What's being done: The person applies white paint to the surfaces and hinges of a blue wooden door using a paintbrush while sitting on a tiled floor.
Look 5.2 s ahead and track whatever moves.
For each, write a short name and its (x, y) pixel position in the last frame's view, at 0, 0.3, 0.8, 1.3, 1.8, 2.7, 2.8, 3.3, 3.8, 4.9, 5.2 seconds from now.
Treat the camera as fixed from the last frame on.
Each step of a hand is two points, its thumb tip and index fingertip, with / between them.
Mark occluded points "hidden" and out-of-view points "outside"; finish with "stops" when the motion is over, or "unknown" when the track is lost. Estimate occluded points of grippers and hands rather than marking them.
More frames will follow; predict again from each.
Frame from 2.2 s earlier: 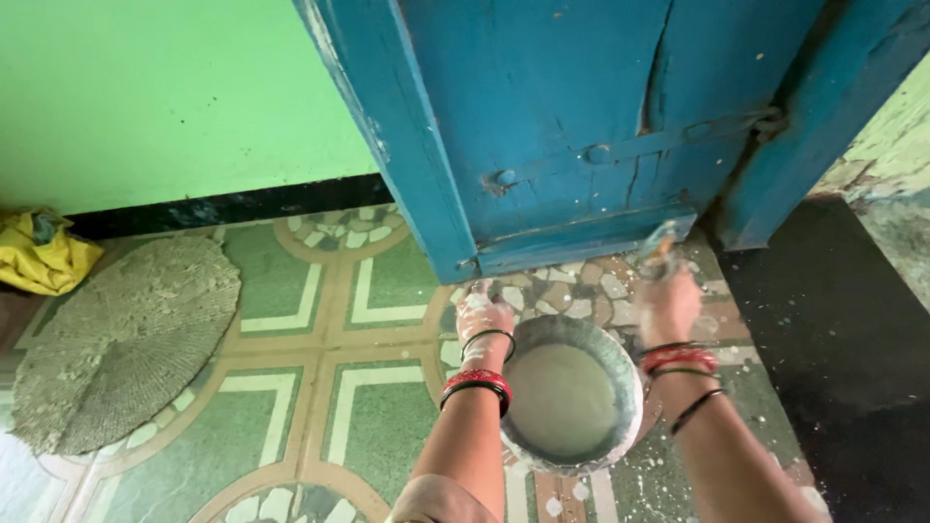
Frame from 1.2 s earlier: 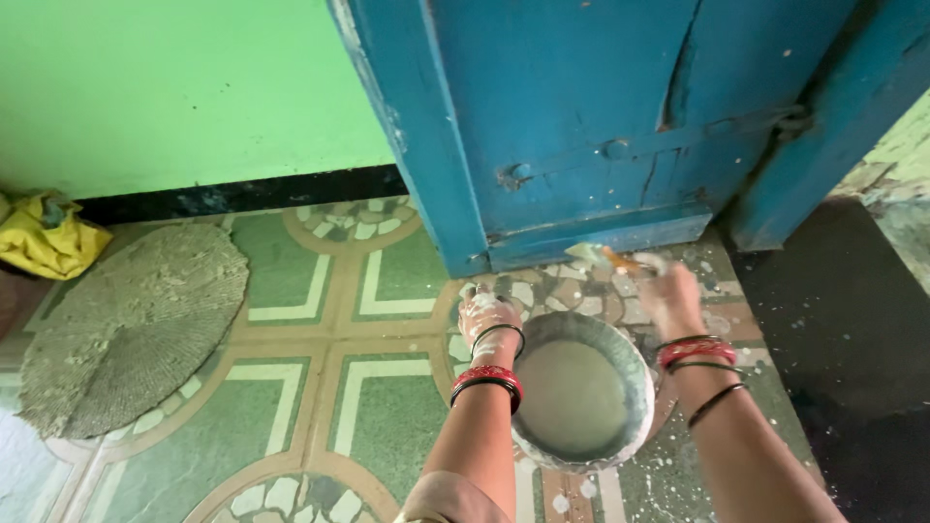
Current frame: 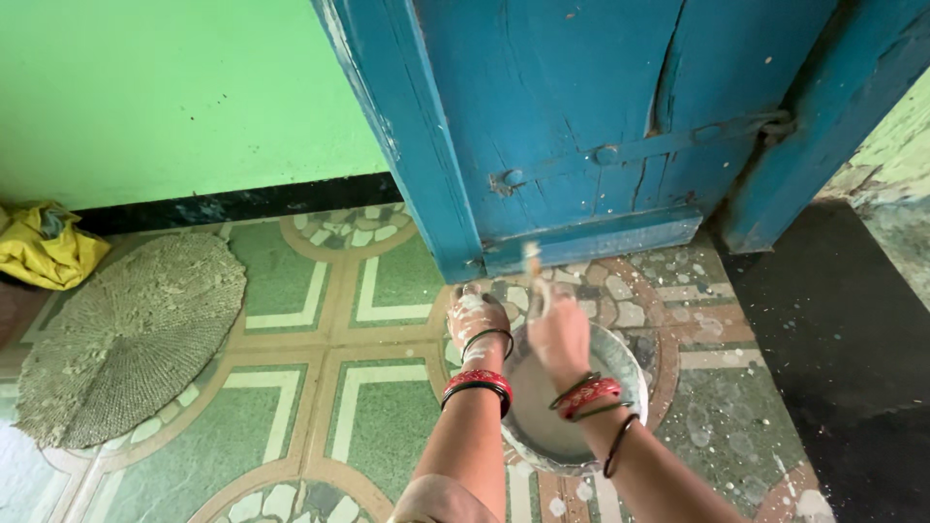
orange-handled paintbrush: (533, 267) (526, 273) (727, 234) (570, 231) (512, 245) (642, 217) (666, 215) (721, 206) (720, 205) (564, 333) (551, 363)
left hand: (485, 298)/(477, 292) (481, 295)/(477, 294) (506, 292)/(501, 284) (493, 289)/(479, 265) (474, 289)/(463, 266) (518, 291)/(508, 270) (528, 288)/(518, 265) (553, 290)/(549, 267) (537, 290)/(536, 272) (528, 308)/(532, 308) (530, 316)/(530, 315)
right hand: (541, 304)/(538, 281) (537, 282)/(537, 271) (752, 246)/(749, 240) (601, 223)/(588, 226) (526, 244)/(520, 238) (660, 215)/(657, 212) (682, 211)/(681, 210) (744, 198)/(739, 197) (740, 192)/(736, 195) (561, 300)/(563, 308) (554, 344)/(560, 342)

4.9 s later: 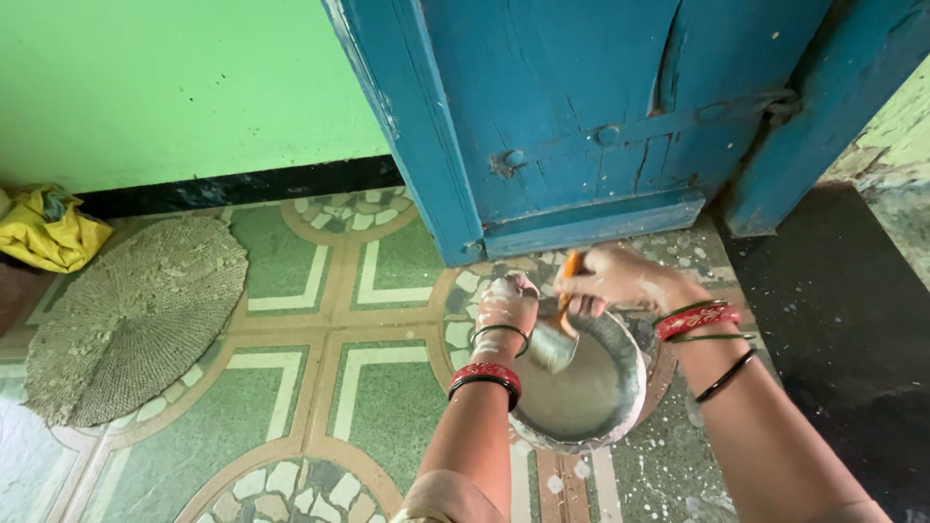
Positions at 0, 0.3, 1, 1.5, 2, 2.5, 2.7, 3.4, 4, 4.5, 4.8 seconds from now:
orange-handled paintbrush: (562, 317) (550, 347) (561, 319) (557, 352) (564, 340) (552, 338) (552, 338) (554, 318) (543, 331) (556, 334) (560, 309)
left hand: (527, 292)/(531, 293) (529, 301)/(529, 300) (523, 290)/(523, 291) (520, 288)/(521, 291) (517, 290)/(522, 293) (525, 294)/(524, 291) (518, 295)/(522, 293) (509, 276)/(506, 285) (513, 273)/(505, 281) (512, 276)/(506, 280) (518, 274)/(513, 277)
right hand: (560, 284)/(562, 292) (553, 328)/(559, 326) (568, 317)/(570, 309) (551, 343)/(547, 360) (569, 341)/(566, 337) (560, 337)/(552, 338) (563, 337)/(556, 336) (564, 319)/(557, 319) (544, 331)/(537, 338) (567, 339)/(566, 345) (569, 312)/(560, 313)

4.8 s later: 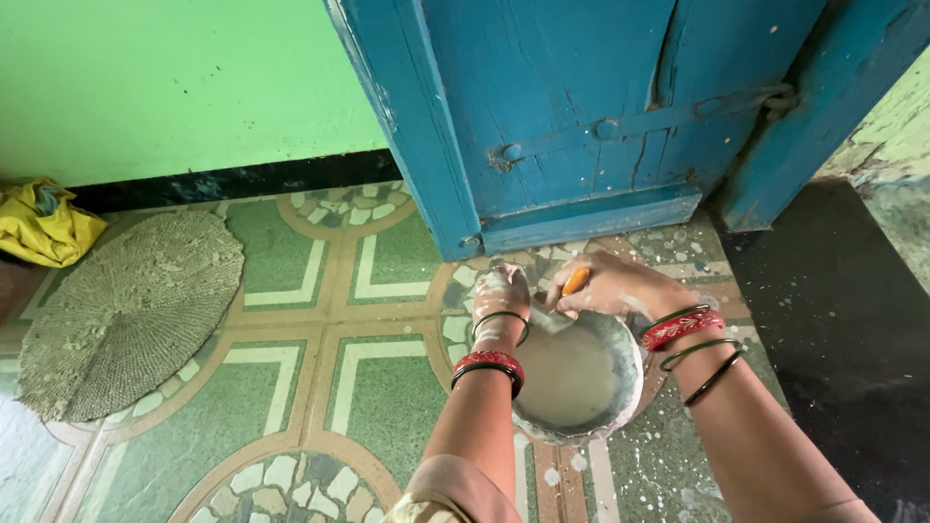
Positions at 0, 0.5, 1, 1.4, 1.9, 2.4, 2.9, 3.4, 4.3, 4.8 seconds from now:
orange-handled paintbrush: (558, 304) (552, 294) (562, 287) (566, 284) (573, 272) (557, 288) (551, 277) (557, 256) (564, 268) (586, 246)
left hand: (516, 269)/(511, 273) (544, 289)/(519, 252) (518, 281)/(521, 248) (520, 284)/(523, 247) (523, 256)/(501, 254) (515, 253)/(503, 257) (511, 262)/(502, 269) (518, 271)/(510, 255) (515, 260)/(505, 275) (517, 260)/(508, 280)
right hand: (567, 307)/(558, 308) (560, 295)/(553, 293) (566, 293)/(559, 290) (571, 288)/(564, 289) (577, 275)/(569, 271) (536, 274)/(560, 267) (529, 262)/(558, 260) (538, 235)/(556, 243) (544, 252)/(565, 260) (579, 212)/(593, 225)

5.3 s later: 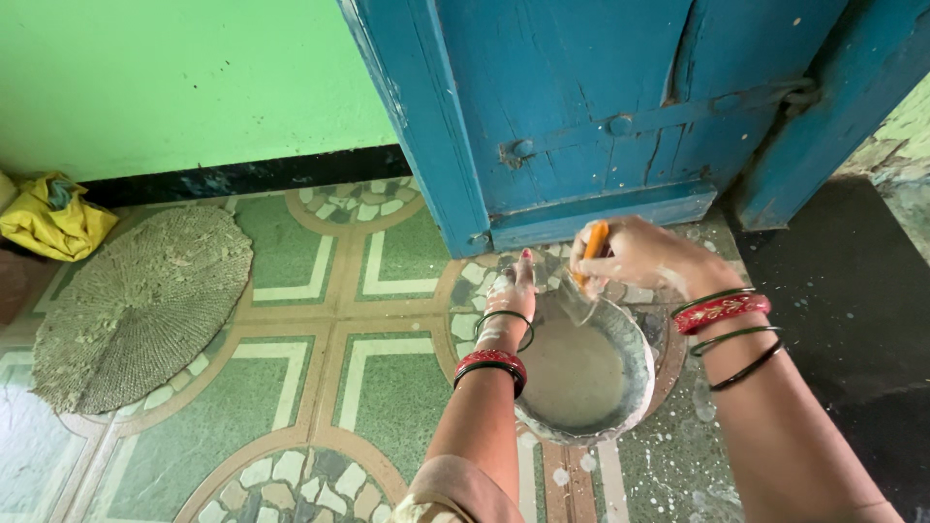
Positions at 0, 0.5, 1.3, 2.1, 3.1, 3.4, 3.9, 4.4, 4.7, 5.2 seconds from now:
orange-handled paintbrush: (586, 273) (595, 280) (607, 260) (627, 238) (635, 219) (622, 212) (573, 203) (548, 217) (541, 227) (508, 249)
left hand: (527, 256)/(523, 268) (526, 253)/(519, 272) (532, 260)/(515, 261) (530, 263)/(523, 264) (523, 253)/(518, 268) (537, 245)/(530, 255) (575, 200)/(591, 219) (567, 212)/(583, 222) (561, 235)/(555, 246) (511, 264)/(502, 269)
right hand: (580, 267)/(580, 268) (596, 269)/(591, 258) (609, 240)/(617, 215) (630, 215)/(637, 190) (641, 193)/(650, 170) (635, 187)/(641, 176) (594, 206)/(607, 199) (587, 221)/(587, 221) (577, 247)/(574, 239) (516, 273)/(516, 264)

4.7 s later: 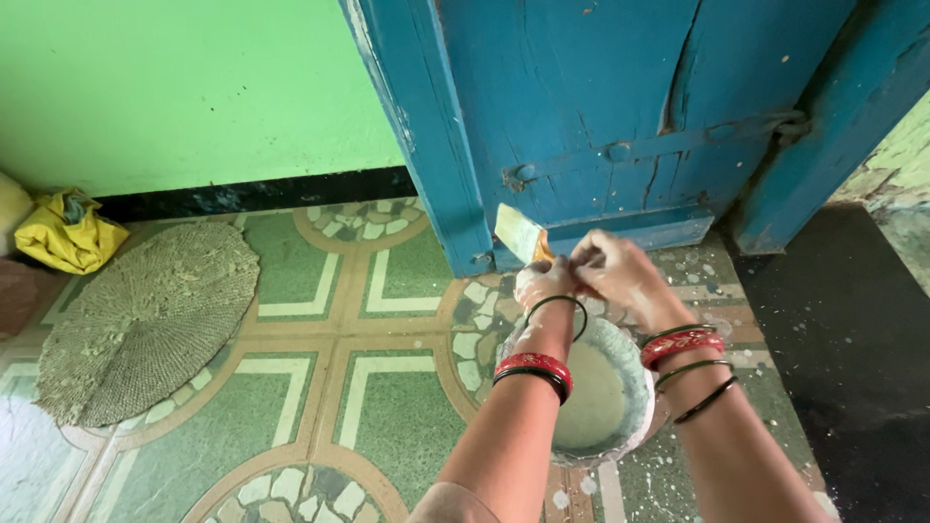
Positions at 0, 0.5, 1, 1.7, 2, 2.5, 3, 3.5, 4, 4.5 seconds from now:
orange-handled paintbrush: (542, 250) (509, 271) (531, 257) (521, 259) (530, 250) (640, 229) (556, 253) (528, 251) stops
left hand: (562, 257)/(556, 268) (513, 285)/(504, 290) (532, 266)/(530, 282) (534, 267)/(535, 278) (536, 273)/(534, 268) (566, 254)/(563, 272) (545, 247)/(546, 256) (505, 245)/(515, 256) (474, 248)/(499, 258) (469, 246)/(496, 256)
right hand: (577, 270)/(574, 262) (518, 294)/(517, 285) (558, 262)/(544, 275) (535, 270)/(540, 268) (534, 268)/(548, 260) (645, 254)/(655, 241) (572, 269)/(575, 264) (545, 271)/(546, 268) (544, 271)/(545, 271) (535, 274)/(542, 272)

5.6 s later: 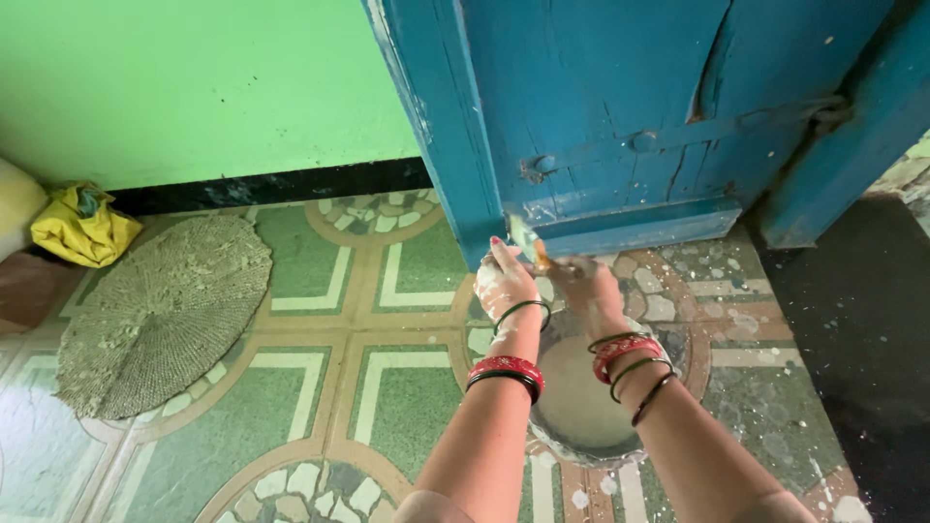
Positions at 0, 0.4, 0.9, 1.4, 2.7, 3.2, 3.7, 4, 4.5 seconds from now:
orange-handled paintbrush: (538, 251) (595, 233) (688, 230) (534, 245) (553, 245) (745, 230) (683, 232) (692, 240) (794, 212)
left hand: (494, 239)/(519, 252) (500, 238)/(526, 250) (522, 236)/(543, 251) (525, 239)/(532, 249) (572, 234)/(568, 249) (587, 225)/(587, 237) (635, 214)/(627, 227) (613, 216)/(598, 218) (622, 231)/(602, 230)
right hand: (550, 268)/(558, 261) (602, 250)/(607, 242) (670, 249)/(690, 239) (549, 270)/(562, 264) (580, 269)/(582, 256) (752, 245)/(755, 240) (687, 257)/(693, 249) (711, 262)/(716, 252) (798, 229)/(807, 222)

